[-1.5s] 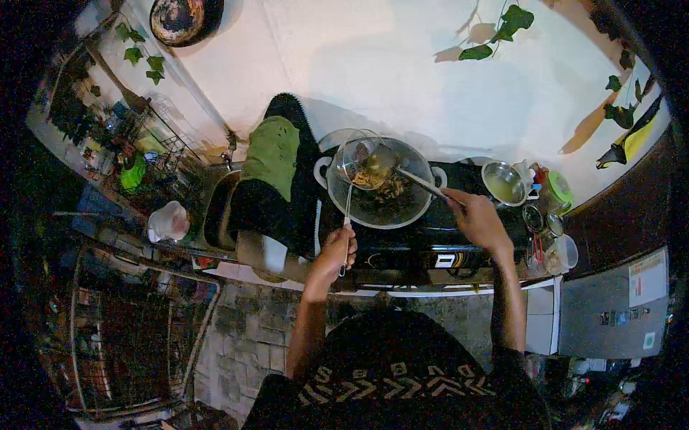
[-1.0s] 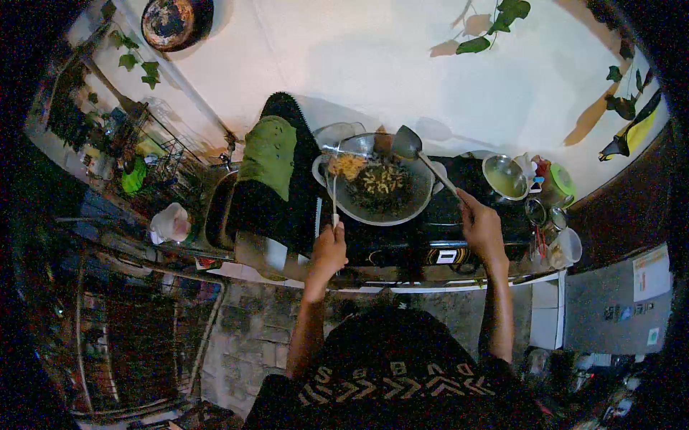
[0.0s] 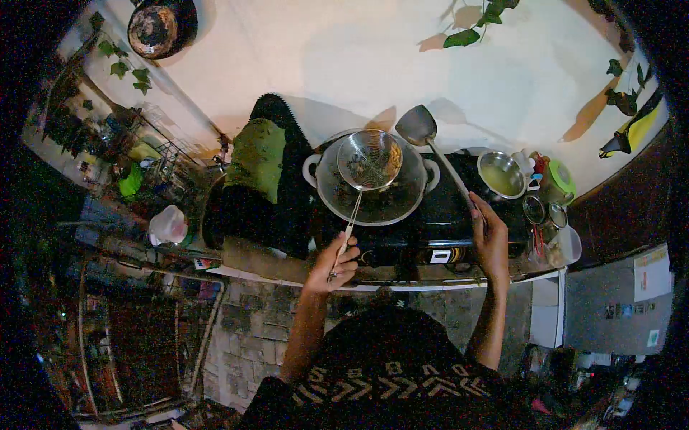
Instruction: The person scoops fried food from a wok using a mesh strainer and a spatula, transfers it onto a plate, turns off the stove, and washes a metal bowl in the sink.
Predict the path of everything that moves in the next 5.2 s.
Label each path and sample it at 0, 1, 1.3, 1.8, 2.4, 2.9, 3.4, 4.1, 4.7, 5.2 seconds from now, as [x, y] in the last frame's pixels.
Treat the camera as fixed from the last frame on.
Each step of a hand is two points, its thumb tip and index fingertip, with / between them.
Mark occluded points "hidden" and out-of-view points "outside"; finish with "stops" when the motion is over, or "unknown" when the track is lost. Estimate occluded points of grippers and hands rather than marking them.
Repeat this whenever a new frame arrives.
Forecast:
wire mesh strainer: [369, 161] [339, 164] [362, 164] [371, 168] [340, 157] [375, 169] [353, 160] [362, 161] [365, 168] [332, 154]
metal spatula: [439, 155] [430, 159] [440, 163] [444, 160] [437, 158] [448, 157] [446, 155] [442, 161] [443, 158] [425, 174]
golden fried food pieces: [381, 169] [333, 170] [356, 177] [380, 179] [335, 163] [384, 181] [363, 168] [359, 172] [374, 178] [340, 164]
left hand: [342, 233]/[351, 244] [338, 230]/[334, 239] [354, 241]/[344, 243] [347, 233]/[354, 245] [341, 226]/[330, 231] [368, 243]/[360, 250] [336, 229]/[341, 239] [355, 233]/[347, 238] [349, 239]/[356, 241] [322, 228]/[325, 237]
right hand: [474, 211]/[473, 196] [468, 216]/[465, 201] [475, 222]/[473, 208] [481, 219]/[478, 204] [475, 215]/[471, 200] [483, 216]/[482, 199] [483, 216]/[481, 201] [477, 219]/[473, 204] [481, 219]/[476, 204] [454, 214]/[450, 198]

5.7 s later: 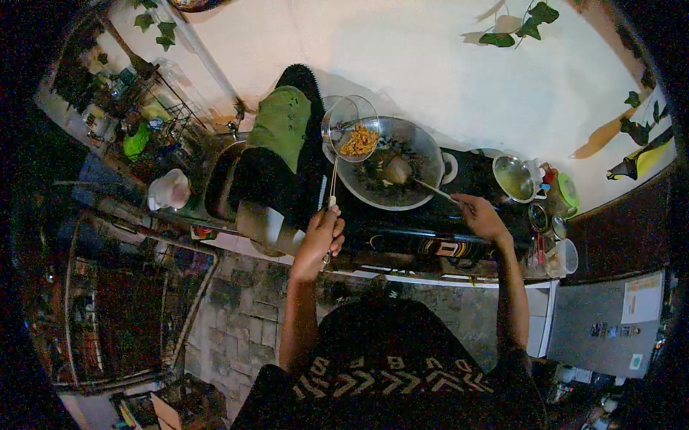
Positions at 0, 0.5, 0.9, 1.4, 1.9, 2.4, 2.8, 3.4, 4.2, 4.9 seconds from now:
wire mesh strainer: [352, 130] [354, 127] [354, 127] [353, 127] [378, 137] [369, 131] [360, 130] [352, 130] [378, 142] [358, 134]
metal spatula: [423, 184] [433, 160] [414, 184] [409, 186] [443, 168] [442, 141] [435, 171] [413, 184] [420, 146] [439, 161]
golden fried food pieces: [360, 141] [359, 138] [361, 137] [358, 137] [382, 149] [376, 142] [369, 142] [361, 140] [387, 155] [365, 145]
left hand: [335, 208]/[337, 219] [336, 207]/[336, 219] [336, 206]/[337, 219] [334, 206]/[336, 217] [356, 205]/[358, 213] [345, 202]/[349, 209] [337, 202]/[343, 210] [332, 204]/[337, 213] [354, 208]/[359, 216] [336, 205]/[340, 213]
right hand: [462, 205]/[454, 192] [466, 192]/[460, 179] [451, 201]/[444, 191] [451, 204]/[442, 197] [489, 195]/[483, 184] [477, 195]/[472, 175] [464, 205]/[460, 192] [445, 209]/[440, 202] [461, 193]/[454, 175] [465, 197]/[461, 183]

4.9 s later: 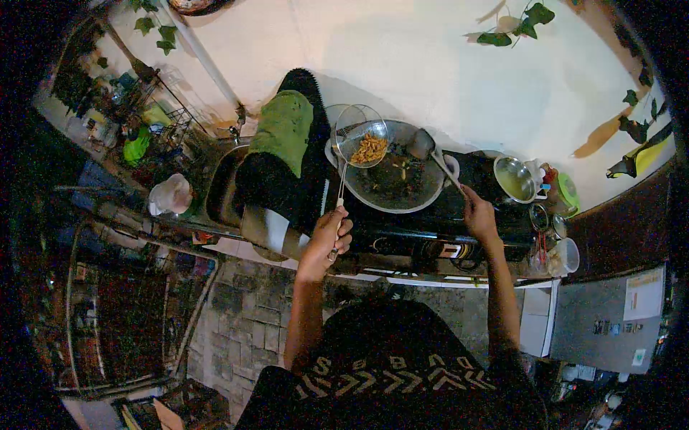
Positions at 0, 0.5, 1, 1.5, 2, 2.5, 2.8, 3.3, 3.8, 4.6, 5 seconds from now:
metal spatula: [441, 163] [421, 186] [433, 174] [421, 191] [436, 167] [424, 183] [419, 190] [433, 177] [418, 190] [433, 188] [412, 176]
right hand: [468, 199]/[464, 185] [458, 203]/[450, 193] [469, 199]/[463, 190] [462, 204]/[453, 198] [469, 195]/[464, 182] [461, 201]/[454, 193] [460, 203]/[452, 199] [471, 195]/[464, 188] [462, 201]/[451, 195] [476, 185]/[468, 187] [450, 186]/[443, 183]

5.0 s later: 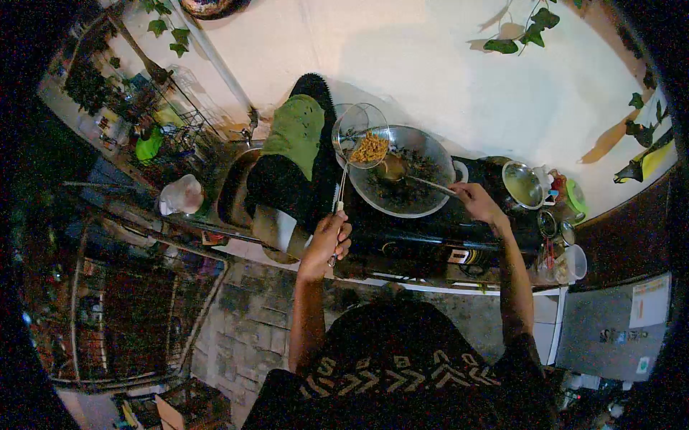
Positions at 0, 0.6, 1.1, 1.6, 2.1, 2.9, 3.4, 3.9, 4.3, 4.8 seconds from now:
wire mesh strainer: [363, 138] [362, 130] [360, 131] [360, 129] [356, 128] [355, 126] [388, 137] [380, 139] [370, 135] [364, 135]
metal spatula: [421, 181] [414, 171] [413, 163] [413, 156] [415, 164] [426, 165] [444, 157] [462, 155] [441, 192] [423, 178]
golden fried food pieces: [369, 148] [369, 141] [368, 141] [367, 141] [364, 140] [363, 138] [389, 149] [386, 149] [378, 147] [371, 146]
left hand: [343, 212]/[344, 225] [342, 208]/[345, 217] [337, 210]/[340, 218] [337, 210]/[340, 217] [336, 210]/[338, 219] [333, 206]/[335, 215] [358, 205]/[362, 214] [352, 210]/[355, 217] [346, 210]/[349, 219] [339, 213]/[343, 222]
right hand: [457, 191]/[451, 188] [447, 186]/[441, 182] [443, 169]/[438, 164] [441, 155]/[435, 155] [444, 173]/[438, 168] [459, 189]/[452, 183] [487, 199]/[482, 183] [490, 207]/[487, 193] [472, 210]/[466, 204] [453, 194]/[447, 189]

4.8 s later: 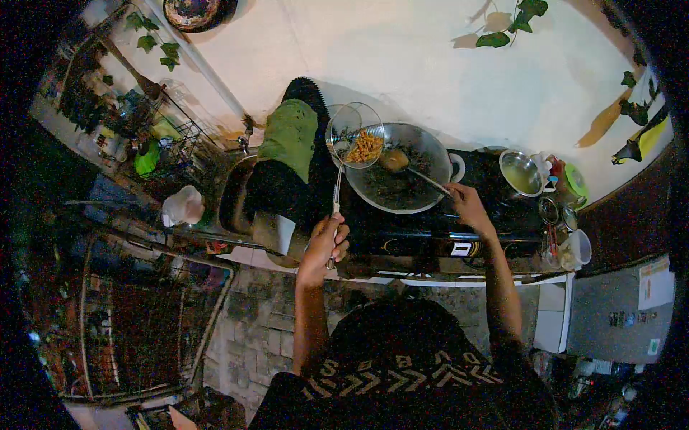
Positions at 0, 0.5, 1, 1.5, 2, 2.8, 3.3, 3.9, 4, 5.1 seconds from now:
wire mesh strainer: [357, 137] [349, 135] [380, 138] [364, 133] [363, 130] [352, 125] [347, 127] [375, 130] [387, 133] [382, 138]
metal spatula: [420, 175] [422, 166] [434, 155] [448, 169] [429, 203] [407, 171] [411, 164] [445, 160] [443, 155] [447, 155]
golden fried food pieces: [365, 147] [358, 145] [383, 152] [372, 144] [372, 140] [361, 136] [356, 138] [381, 142] [395, 149] [391, 150]
left hand: [338, 215]/[343, 224] [333, 213]/[339, 222] [354, 207]/[359, 216] [340, 206]/[345, 214] [339, 205]/[344, 213] [328, 206]/[334, 214] [325, 209]/[332, 217] [353, 200]/[356, 209] [362, 201]/[366, 210] [358, 205]/[360, 214]
right hand: [450, 188]/[445, 184] [456, 187]/[450, 187] [480, 185]/[473, 175] [490, 204]/[486, 196] [473, 195]/[464, 198] [431, 194]/[428, 182] [435, 189]/[433, 179] [481, 194]/[480, 182] [477, 194]/[476, 177] [469, 215]/[463, 207]

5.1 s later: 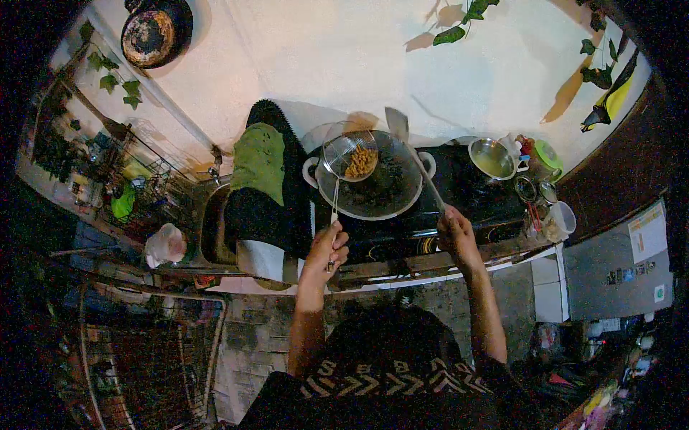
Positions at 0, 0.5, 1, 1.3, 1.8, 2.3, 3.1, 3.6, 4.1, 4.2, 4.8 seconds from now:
wire mesh strainer: [350, 153] [336, 131] [338, 112] [355, 162] [351, 131] [349, 126] [334, 103] [327, 126] [335, 160] [331, 134] [322, 143]
metal spatula: [416, 158] [424, 158] [420, 126] [409, 172] [412, 148] [415, 129] [407, 124] [389, 125] [383, 179] [390, 136] [405, 153]
golden fried food pieces: [361, 162] [349, 138] [355, 119] [367, 171] [364, 138] [365, 132] [350, 112] [340, 133] [345, 169] [344, 143] [333, 153]
left hand: [337, 221]/[340, 230] [327, 217]/[332, 226] [330, 208]/[337, 215] [350, 235]/[354, 244] [350, 218]/[356, 228] [351, 218]/[358, 224] [325, 200]/[333, 209] [316, 208]/[320, 219] [323, 228]/[325, 238] [316, 214]/[320, 224] [311, 221]/[313, 232]
right hand: [446, 212]/[439, 205] [447, 220]/[441, 216] [448, 196]/[445, 190] [436, 217]/[436, 210] [447, 198]/[445, 190] [450, 187]/[447, 180] [440, 186]/[440, 178] [423, 190]/[422, 182] [410, 228]/[410, 223] [418, 206]/[417, 198] [428, 214]/[425, 209]

